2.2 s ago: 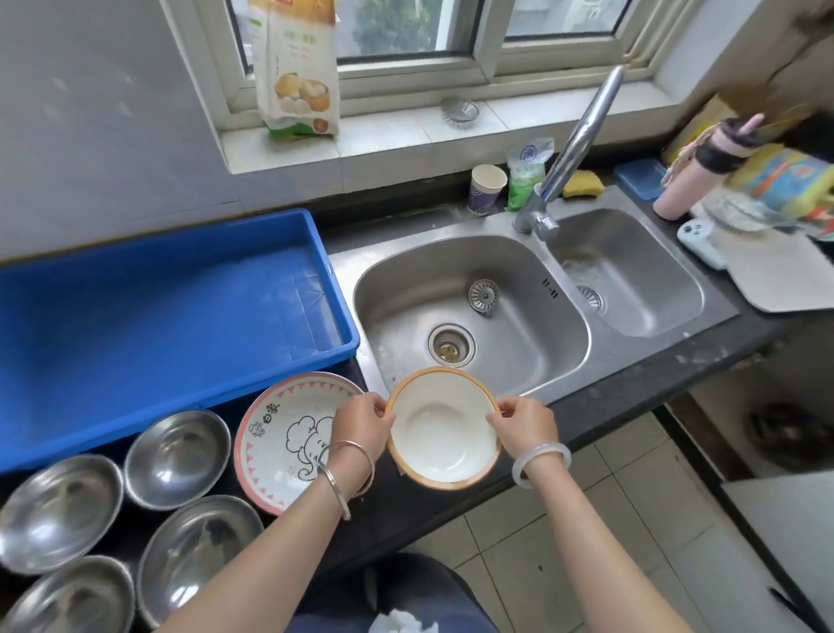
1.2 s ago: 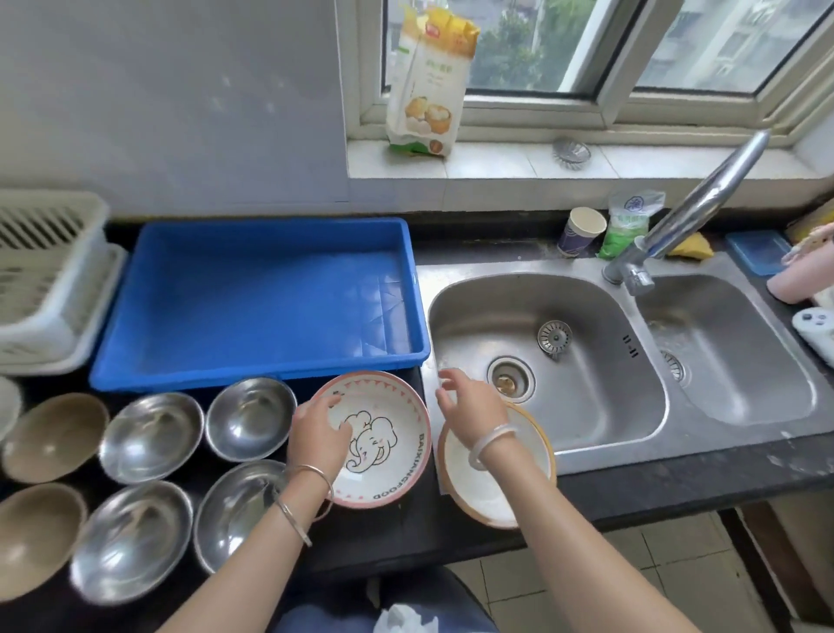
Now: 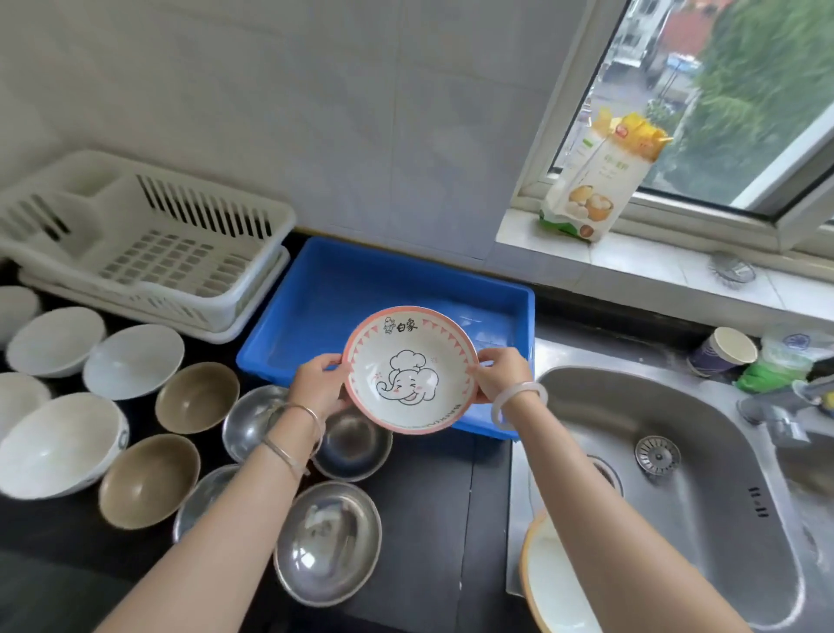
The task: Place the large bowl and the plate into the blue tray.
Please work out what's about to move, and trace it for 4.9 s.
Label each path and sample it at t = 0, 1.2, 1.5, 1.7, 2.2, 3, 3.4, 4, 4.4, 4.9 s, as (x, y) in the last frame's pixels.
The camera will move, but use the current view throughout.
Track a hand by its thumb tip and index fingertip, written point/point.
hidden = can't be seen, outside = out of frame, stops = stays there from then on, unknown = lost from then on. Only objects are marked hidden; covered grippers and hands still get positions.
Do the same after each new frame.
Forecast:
large orange-rimmed bowl: (558, 581) (558, 581) (558, 581) (558, 581) (558, 581) (558, 581) (563, 577) (493, 415) (384, 308) (347, 277)
pink-rimmed elephant plate: (409, 371) (343, 313) (335, 291) (334, 284) (333, 281) (335, 299) stops
left hand: (351, 366)/(351, 359) (306, 326)/(312, 324) (310, 317)/(313, 313) (311, 313)/(313, 307) (316, 317)/(311, 311) (526, 493)/(523, 479) (537, 540)/(537, 519) (446, 385)/(442, 393) (331, 303)/(339, 293) (303, 279)/(308, 269)
right hand: (474, 370)/(465, 367) (387, 334)/(384, 334) (372, 316)/(377, 318) (370, 313)/(379, 312) (373, 312)/(376, 312) (607, 520)/(601, 500) (635, 581)/(627, 582) (552, 420)/(545, 417) (431, 309)/(425, 309) (388, 278)/(379, 279)

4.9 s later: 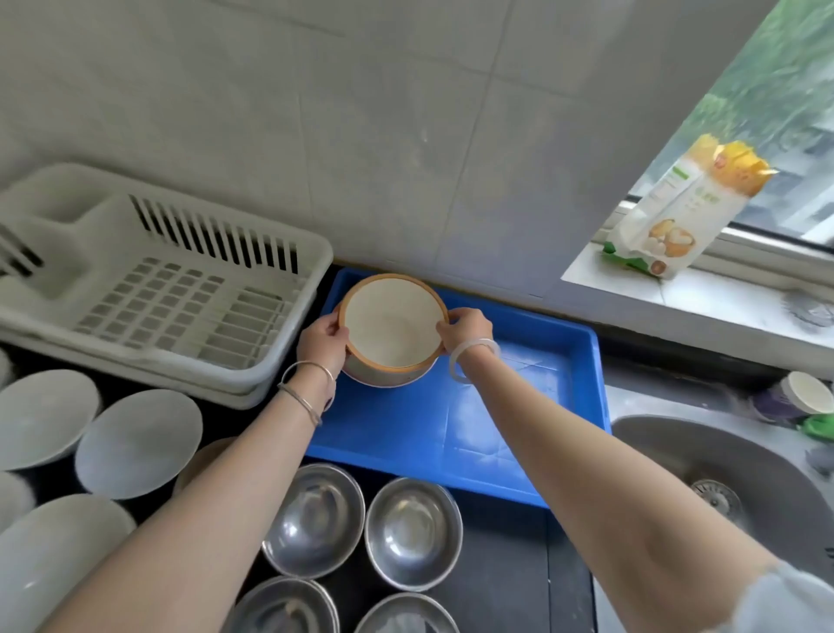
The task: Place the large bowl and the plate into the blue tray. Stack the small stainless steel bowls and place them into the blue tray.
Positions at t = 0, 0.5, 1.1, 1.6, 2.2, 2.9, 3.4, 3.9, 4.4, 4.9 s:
small stainless steel bowl: (413, 532) (413, 532) (413, 532) (413, 532) (422, 536) (476, 579) (463, 574) (461, 555) (497, 423) (497, 378)
small stainless steel bowl: (407, 616) (407, 616) (407, 616) (407, 616) outside (417, 585) (415, 574) (454, 613) (492, 471) (493, 416)
left hand: (345, 330)/(347, 314) (338, 334)/(346, 321) (348, 366)/(340, 350) (371, 572)/(373, 556) (363, 616)/(380, 593) (406, 569)/(405, 546) (411, 579)/(407, 551) (414, 551)/(414, 527) (455, 417)/(450, 408) (467, 382)/(467, 368)
right hand: (445, 328)/(433, 328) (434, 328)/(427, 333) (446, 342)/(439, 339) (473, 490)/(463, 497) (466, 551)/(456, 555) (522, 570)/(518, 575) (502, 568)/(514, 565) (507, 550)/(502, 548) (540, 423)/(536, 424) (528, 380)/(519, 384)

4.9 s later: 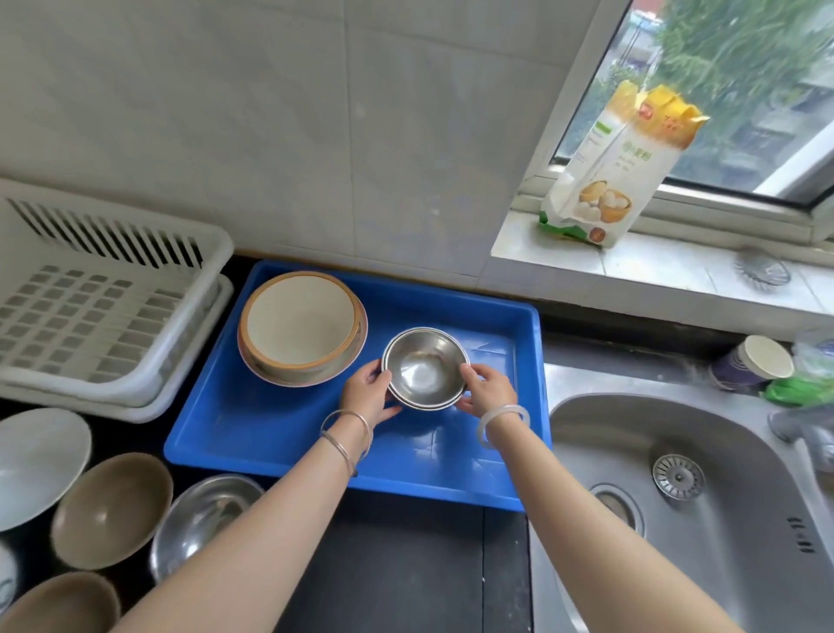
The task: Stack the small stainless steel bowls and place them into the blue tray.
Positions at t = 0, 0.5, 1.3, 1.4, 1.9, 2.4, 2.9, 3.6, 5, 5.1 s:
small stainless steel bowl: (426, 367) (418, 337) (416, 345) stops
small stainless steel bowl: (425, 407) (417, 379) (418, 367) stops
small stainless steel bowl: (202, 525) (202, 525) (202, 525) (202, 525) (202, 525) (214, 539) (270, 554) (341, 537) (392, 419) (412, 395)
small stainless steel bowl: outside outside outside outside outside outside outside (270, 590) (381, 375) (405, 351)
left hand: (390, 374)/(393, 358) (388, 358)/(393, 353) (385, 362)/(380, 357) (383, 372)/(377, 364) (247, 530)/(257, 508) (149, 613)/(160, 570) (166, 624)/(192, 608) (215, 567)/(225, 557) (332, 374)/(338, 367) (358, 349)/(364, 346)
right hand: (462, 366)/(456, 371) (453, 348)/(446, 347) (464, 347)/(453, 342) (462, 353)/(448, 348) (330, 492)/(316, 503) (270, 527)/(265, 519) (327, 534)/(316, 537) (359, 518)/(344, 536) (429, 367)/(422, 368) (449, 348)/(445, 346)

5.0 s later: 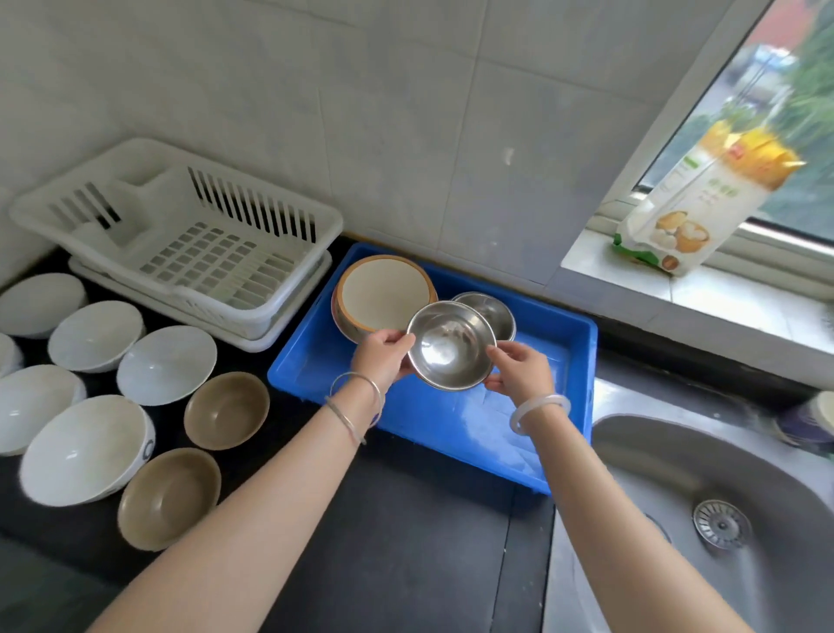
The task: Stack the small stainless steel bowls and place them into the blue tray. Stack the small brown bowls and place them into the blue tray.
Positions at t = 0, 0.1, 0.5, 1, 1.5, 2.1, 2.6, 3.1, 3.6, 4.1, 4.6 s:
small stainless steel bowl: (452, 385) (472, 370) (487, 346) (480, 346) (481, 344) (481, 344) (481, 344) (481, 344) (481, 344) (481, 344) hidden
small stainless steel bowl: (451, 345) (472, 330) (489, 315) (483, 315) stops
small brown bowl: (227, 410) (227, 410) (227, 410) (227, 410) (227, 410) (227, 410) (228, 409) (199, 465) (211, 490) (245, 424) (471, 377)
small brown bowl: (169, 499) (169, 499) (169, 499) (169, 499) (169, 499) (169, 499) (194, 489) (239, 510) (241, 524) (274, 462) (474, 415)
left hand: (411, 336)/(415, 333) (434, 322)/(439, 320) (455, 314)/(456, 308) (451, 320)/(454, 313) (453, 332)/(451, 321) (269, 460)/(265, 442) (159, 532)/(113, 507) (163, 504)/(173, 481) (169, 515)/(181, 493) (195, 436)/(206, 415) (439, 386)/(441, 364)
right hand: (491, 349)/(485, 348) (510, 337)/(507, 335) (526, 323)/(514, 321) (516, 326)/(507, 322) (532, 334)/(522, 333) (342, 425)/(327, 433) (263, 410)/(269, 402) (244, 446)/(242, 437) (250, 469)/(263, 456) (287, 414)/(287, 405) (502, 401)/(492, 390)

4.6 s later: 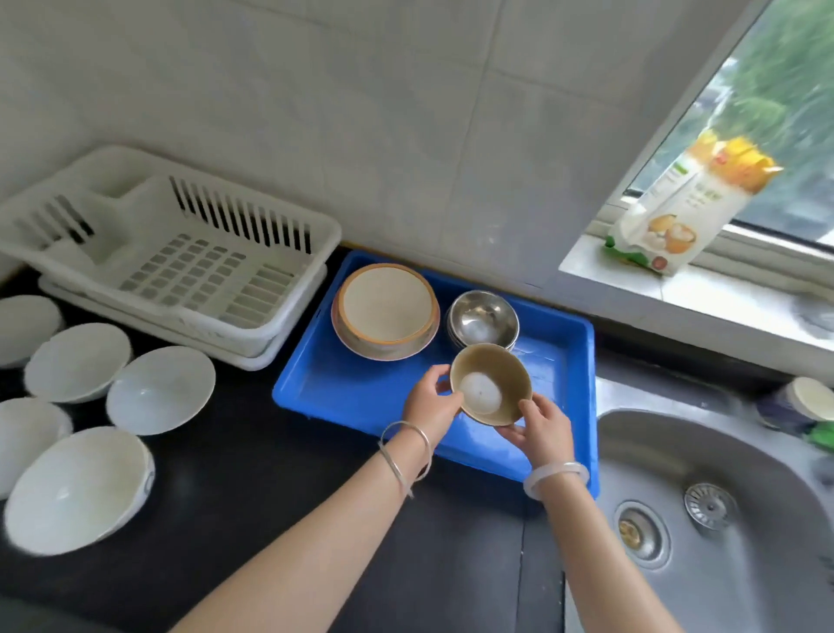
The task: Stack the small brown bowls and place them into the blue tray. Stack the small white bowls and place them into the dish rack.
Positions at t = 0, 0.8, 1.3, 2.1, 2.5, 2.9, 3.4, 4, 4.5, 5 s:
small brown bowl: (490, 384) (547, 367) (550, 349) stops
small white bowl: (160, 389) (160, 389) (160, 389) (160, 389) (160, 389) (177, 382) (160, 382) (80, 474) (92, 476) (87, 468)
white bowl with printed side: (78, 489) (78, 489) (78, 489) (78, 489) (78, 489) (119, 470) (124, 470) (132, 512) (146, 511) (142, 505)
left hand: (460, 395)/(459, 373) (527, 373)/(534, 367) (534, 362)/(536, 352) (375, 405)/(378, 394) (136, 506)/(121, 482) (72, 535)/(19, 517) (78, 533)/(52, 511) (41, 526)/(48, 514) (57, 530)/(50, 505) (38, 524)/(27, 495)
right hand: (520, 406)/(510, 396) (550, 395)/(551, 385) (561, 372)/(558, 365) (434, 414)/(425, 409) (239, 424)/(242, 414) (214, 400)/(216, 392) (216, 394)/(203, 385) (147, 443)/(135, 448) (153, 453)/(162, 443) (144, 448)/(146, 429)

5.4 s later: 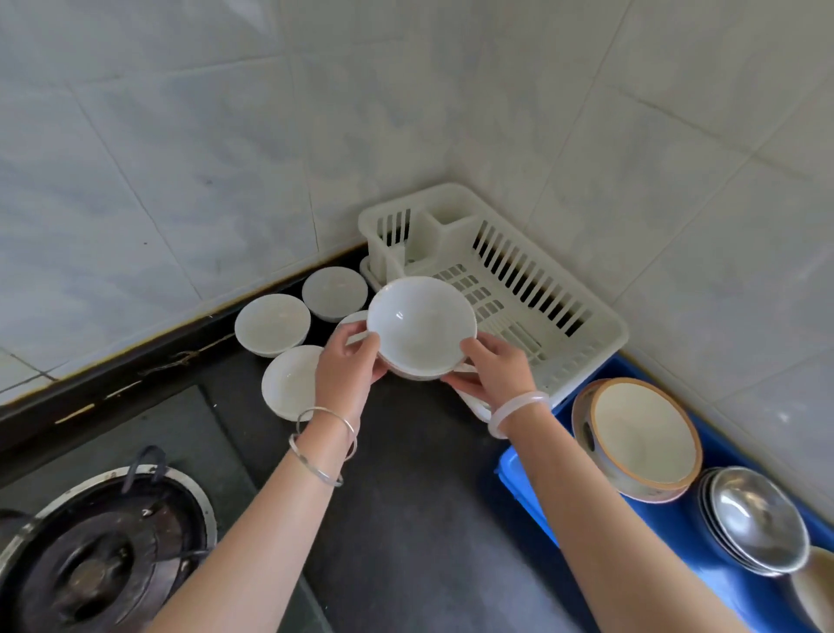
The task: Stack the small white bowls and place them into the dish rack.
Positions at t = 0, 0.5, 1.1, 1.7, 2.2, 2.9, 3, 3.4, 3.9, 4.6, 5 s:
small white bowl: (421, 325) (480, 256) (471, 262) stops
white bowl with printed side: (418, 373) (473, 293) (467, 294) (467, 292) (459, 284) (459, 284) (459, 284) (459, 284) (459, 284) (459, 284) hidden
small white bowl: (352, 322) (352, 322) (352, 322) (352, 322) (352, 322) (369, 340) (370, 340) (337, 331) (305, 376) (320, 357) (436, 284)
small white bowl: (293, 382) (293, 382) (293, 382) (293, 382) (293, 382) (293, 382) (305, 383) (305, 387) (304, 415) (321, 396) (436, 327)
left hand: (373, 336)/(373, 320) (444, 260)/(448, 249) (442, 269)/(445, 259) (440, 265)/(448, 265) (419, 267)/(427, 277) (279, 404)/(262, 371) (276, 403)/(256, 375) (275, 403)/(272, 380) (270, 387)/(273, 379) (282, 365)/(281, 345) (397, 285)/(400, 268)
right hand: (461, 343)/(458, 328) (504, 279)/(501, 277) (495, 277)/(492, 277) (503, 273)/(496, 276) (481, 262)/(470, 263) (388, 359)/(388, 356) (391, 362)/(389, 354) (372, 343)/(362, 339) (345, 370)/(341, 374) (353, 358)/(346, 336) (460, 277)/(461, 271)

